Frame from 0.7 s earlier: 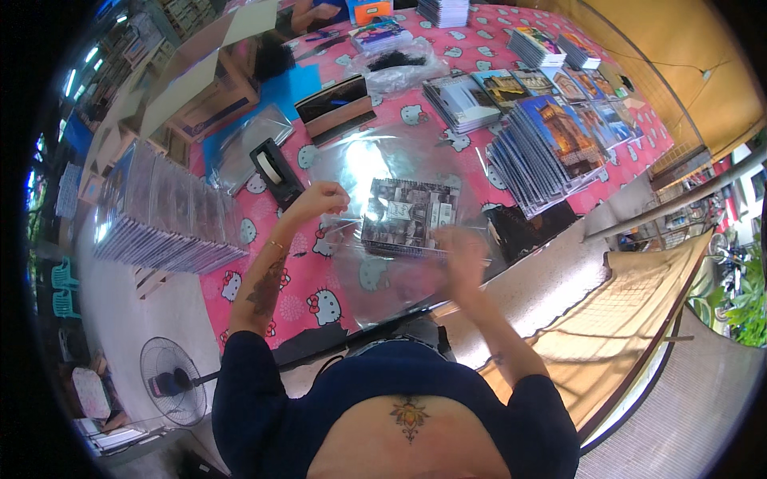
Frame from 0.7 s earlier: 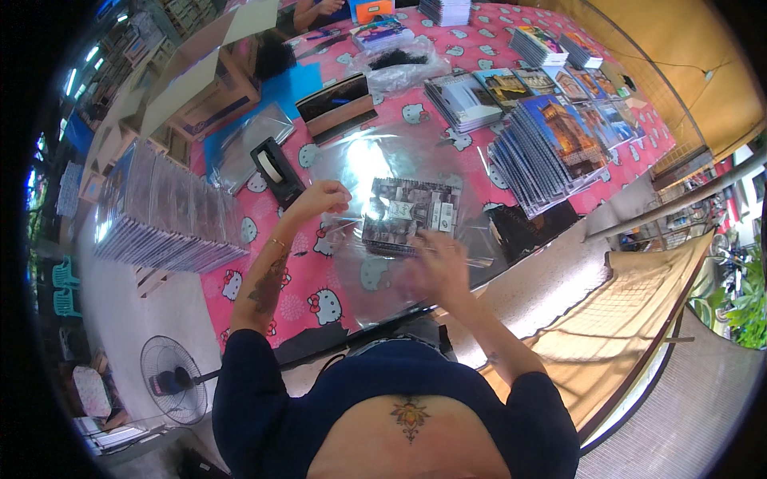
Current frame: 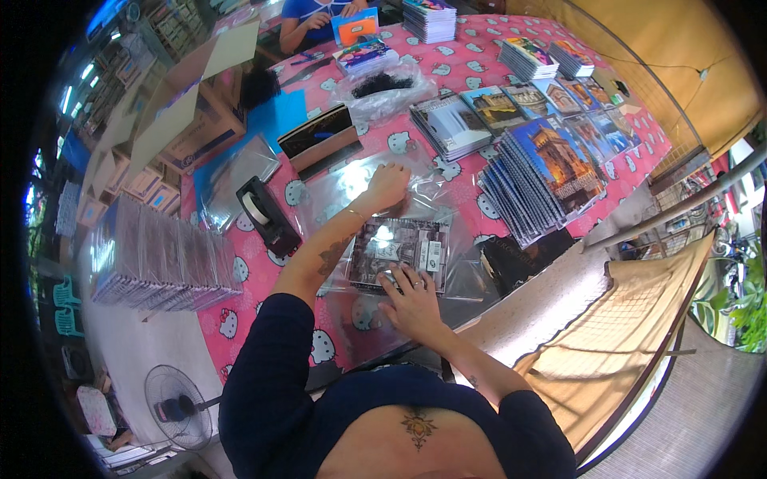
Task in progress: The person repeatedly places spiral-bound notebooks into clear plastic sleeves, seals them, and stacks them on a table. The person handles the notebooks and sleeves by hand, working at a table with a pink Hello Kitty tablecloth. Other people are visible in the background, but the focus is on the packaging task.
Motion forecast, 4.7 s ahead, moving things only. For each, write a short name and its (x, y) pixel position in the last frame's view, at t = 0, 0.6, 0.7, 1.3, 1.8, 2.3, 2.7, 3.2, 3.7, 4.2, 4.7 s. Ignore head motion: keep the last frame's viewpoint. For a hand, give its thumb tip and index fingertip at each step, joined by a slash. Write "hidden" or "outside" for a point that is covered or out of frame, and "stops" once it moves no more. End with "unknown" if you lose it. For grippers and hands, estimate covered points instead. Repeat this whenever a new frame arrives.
stack of spiral notebooks in clear plastic wrap: (400, 254) (403, 252) (403, 254) (399, 255) (395, 255) (394, 257) (405, 252) (392, 260) (397, 250) (386, 273) (373, 261)
left hand: (404, 186)/(403, 181) (400, 239)/(403, 232) (403, 257)/(404, 249) (400, 269)/(405, 250) (305, 253)/(293, 243) (276, 246)/(280, 246) (401, 250)/(390, 259) (390, 288)/(376, 281) (347, 253)/(346, 234) (278, 230)/(283, 229) (328, 236)/(332, 211)
right hand: (384, 305)/(383, 276) (377, 297)/(385, 268) (378, 300)/(385, 269) (404, 298)/(416, 259) (416, 294)/(415, 264) (414, 297)/(414, 268) (414, 296)/(412, 267) (401, 259)/(404, 240) (440, 181)/(429, 202) (391, 269)/(387, 243) (341, 271)/(338, 232)

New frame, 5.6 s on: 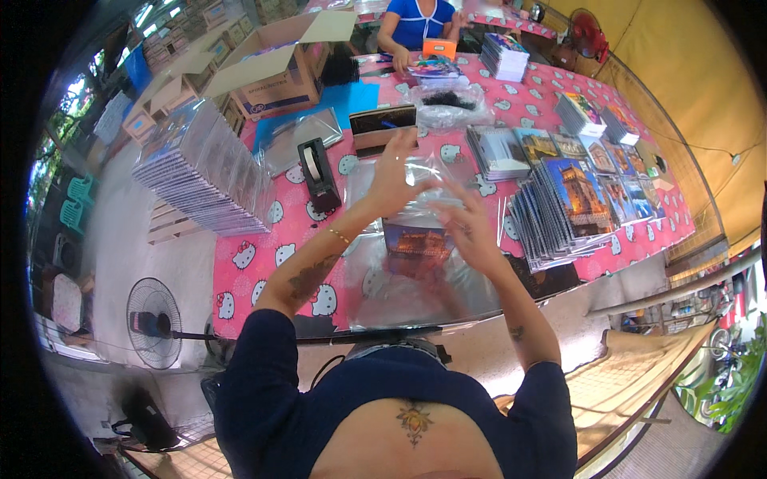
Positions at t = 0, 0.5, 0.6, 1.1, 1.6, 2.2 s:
left hand: (437, 188)/(424, 145) (409, 231)/(420, 197) (409, 240)/(421, 212) (412, 211)/(409, 178) (319, 180)/(320, 181) (405, 186)/(401, 178)
right hand: (442, 221)/(437, 201) (443, 226)/(438, 195) (444, 232)/(436, 208) (433, 210)/(437, 195) (437, 201)/(438, 192) (436, 203)/(436, 192)

